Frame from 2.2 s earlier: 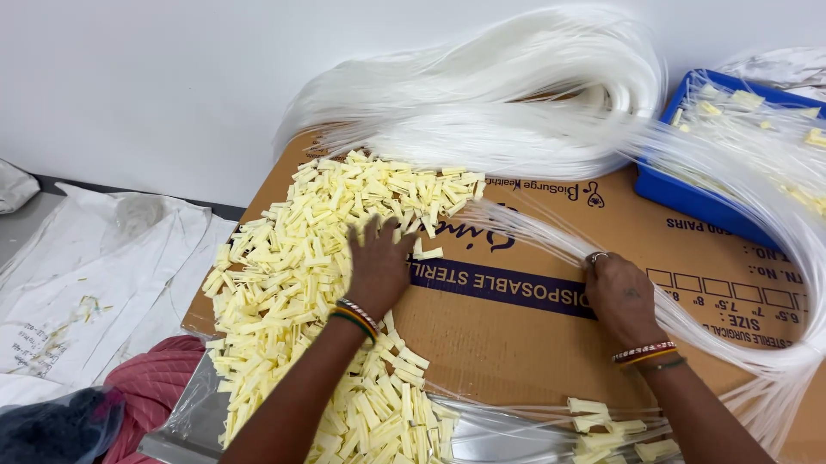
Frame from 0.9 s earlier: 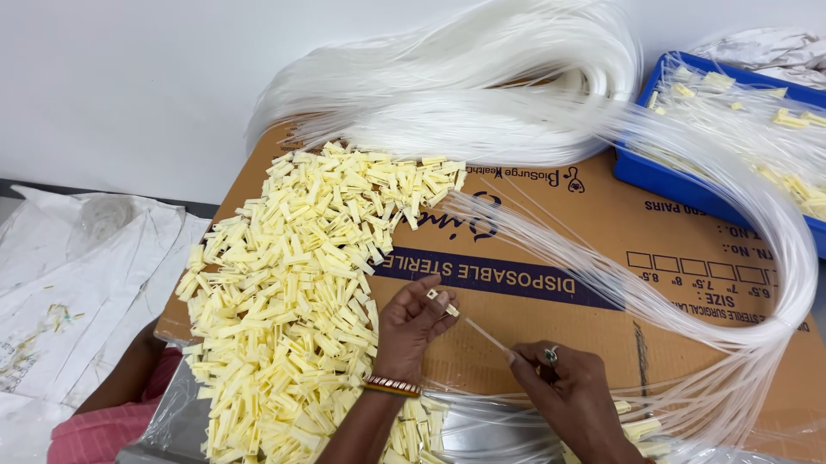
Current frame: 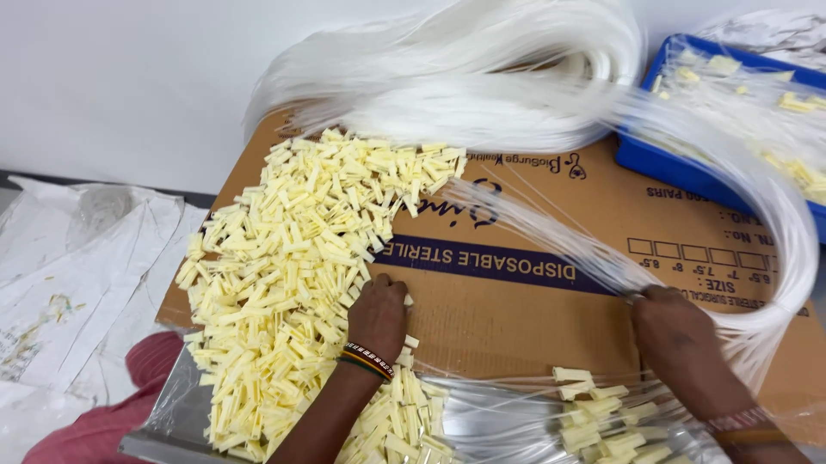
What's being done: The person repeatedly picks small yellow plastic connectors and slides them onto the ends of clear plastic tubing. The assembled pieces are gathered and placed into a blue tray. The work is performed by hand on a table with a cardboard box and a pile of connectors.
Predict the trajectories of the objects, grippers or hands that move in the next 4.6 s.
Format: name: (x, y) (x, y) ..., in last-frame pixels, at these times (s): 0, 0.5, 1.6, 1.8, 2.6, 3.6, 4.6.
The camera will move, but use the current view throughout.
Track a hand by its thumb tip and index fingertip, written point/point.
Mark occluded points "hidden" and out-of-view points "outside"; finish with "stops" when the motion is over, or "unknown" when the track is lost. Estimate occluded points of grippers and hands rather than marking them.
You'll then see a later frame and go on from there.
small yellow plastic connector: (407, 299) (417, 287) (438, 288) (480, 327) (560, 368) hidden hidden
small yellow plastic connector: hidden hidden hidden hidden (419, 292) (490, 320) hidden
clear plastic tube: hidden (602, 278) (476, 316) (490, 335) hidden hidden hidden
clear plastic tube: hidden hidden hidden hidden (591, 243) (500, 331) hidden
left hand: (408, 308)/(402, 296) (417, 292)/(419, 266) (440, 287)/(434, 263) (475, 323)/(475, 298) (428, 293)/(427, 276) (482, 317)/(486, 294) (411, 273)/(412, 252)
right hand: (645, 321)/(645, 320) (618, 291)/(622, 294) (492, 333)/(491, 323) (485, 341)/(481, 304) (603, 258)/(611, 274) (500, 341)/(504, 297) (503, 285)/(500, 279)

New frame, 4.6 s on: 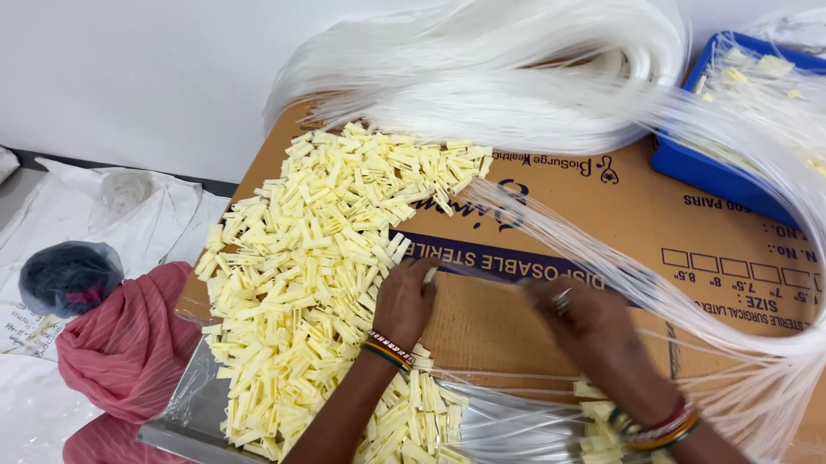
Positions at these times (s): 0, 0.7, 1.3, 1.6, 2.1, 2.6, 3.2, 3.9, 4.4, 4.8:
small yellow plastic connector: (430, 275) (450, 290) (461, 298) (529, 362) (605, 388) hidden hidden hidden hidden hidden
small yellow plastic connector: hidden hidden hidden hidden (422, 251) (439, 277) (463, 306) (497, 321) (482, 333) (596, 388)
clear plastic tube: (503, 282) (497, 331) (501, 335) (513, 342) hidden hidden hidden hidden hidden hidden
clear plastic tube: hidden hidden hidden hidden (632, 296) (514, 302) (503, 346) (523, 351) (508, 355) (520, 369)
left hand: (431, 283)/(434, 262) (457, 294)/(448, 268) (469, 305)/(456, 276) (509, 335)/(517, 324) (423, 263)/(423, 263) (453, 291)/(446, 278) (451, 292)/(456, 279) (496, 319)/(495, 298) (481, 335)/(467, 320) (459, 316)/(450, 301)
right hand: (530, 304)/(527, 296) (519, 354)/(517, 341) (520, 361)/(518, 349) (542, 383)/(538, 353) (661, 323)/(655, 322) (546, 326)/(541, 311) (524, 373)/(525, 362) (540, 353)/(531, 340) (515, 357)/(504, 348) (637, 432)/(626, 403)

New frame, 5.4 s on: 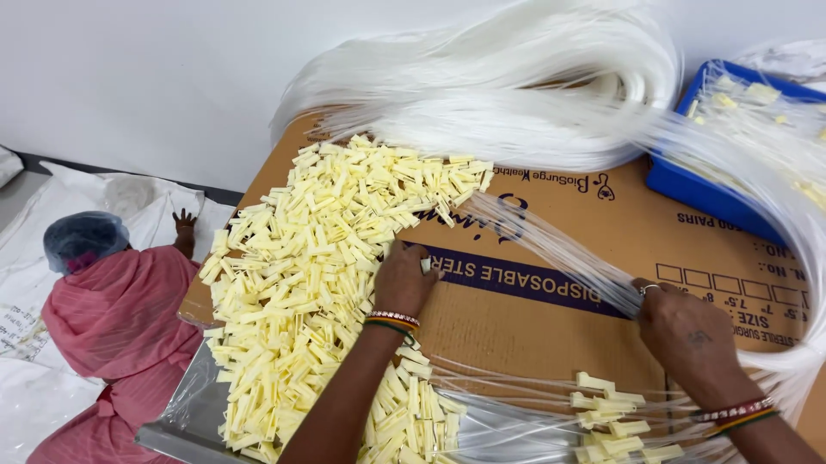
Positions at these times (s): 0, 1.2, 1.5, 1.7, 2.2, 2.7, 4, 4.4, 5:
small yellow plastic connector: (425, 264) (503, 334) (506, 342) (522, 339) (595, 380) (595, 380) hidden hidden hidden
small yellow plastic connector: hidden hidden hidden hidden hidden (449, 224) (469, 306) (592, 381) (592, 381)
clear plastic tube: (626, 282) (514, 346) (537, 372) (537, 353) hidden hidden hidden hidden hidden
clear plastic tube: hidden hidden hidden hidden hidden (636, 300) (503, 333) (517, 382) hidden
left hand: (438, 274)/(425, 259) (507, 335)/(506, 309) (497, 324)/(499, 318) (508, 315)/(487, 276) (458, 288)/(443, 284) (444, 232)/(443, 221) (475, 312)/(466, 282) (444, 283)/(451, 274) (439, 252)/(434, 241)
right hand: (648, 301)/(648, 305) (511, 352)/(518, 310) (563, 396)/(559, 387) (543, 363)/(539, 358) (632, 427)/(632, 399) (662, 316)/(662, 319) (517, 348)/(515, 336) (608, 408)/(604, 391) (655, 312)/(657, 315)

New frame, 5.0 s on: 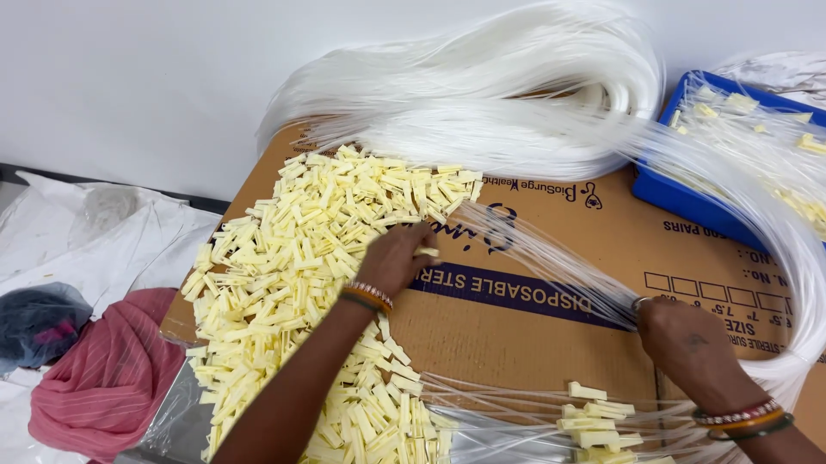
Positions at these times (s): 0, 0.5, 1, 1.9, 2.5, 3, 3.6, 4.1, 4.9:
small yellow plastic connector: (427, 251) (450, 298) (447, 297) (586, 387) (586, 387) hidden hidden hidden hidden
small yellow plastic connector: hidden hidden hidden hidden hidden (453, 307) (474, 321) (564, 383) (597, 391)
clear plastic tube: (626, 303) (487, 338) (495, 342) (505, 362) hidden hidden hidden hidden hidden
clear plastic tube: hidden hidden hidden hidden (599, 290) (492, 342) (502, 355) (483, 368) hidden
left hand: (429, 261)/(424, 250) (448, 307)/(448, 276) (449, 302)/(445, 275) (449, 301)/(448, 295) (407, 233)/(408, 232) (452, 306)/(455, 283) (476, 323)/(473, 293) (432, 335)/(428, 310) (443, 251)/(439, 238)
right hand: (645, 321)/(647, 324) (505, 366)/(503, 351) (526, 373)/(522, 356) (607, 424)/(606, 409) (615, 307)/(619, 312) (512, 365)/(509, 353) (513, 373)/(514, 359) (583, 418)/(575, 396) (580, 315)/(580, 306)

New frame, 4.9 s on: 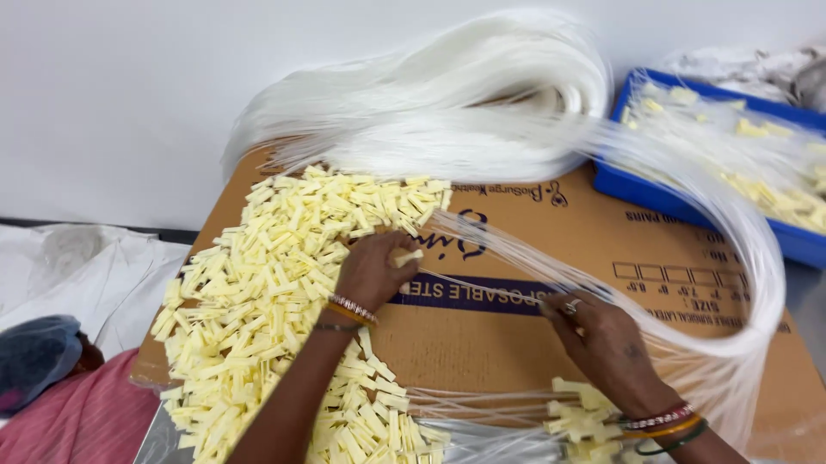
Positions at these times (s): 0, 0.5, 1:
clear plastic tube: (503, 291) (471, 305) (436, 319)
right hand: (548, 314)/(548, 305) (552, 321)/(549, 312) (493, 362)/(492, 351)

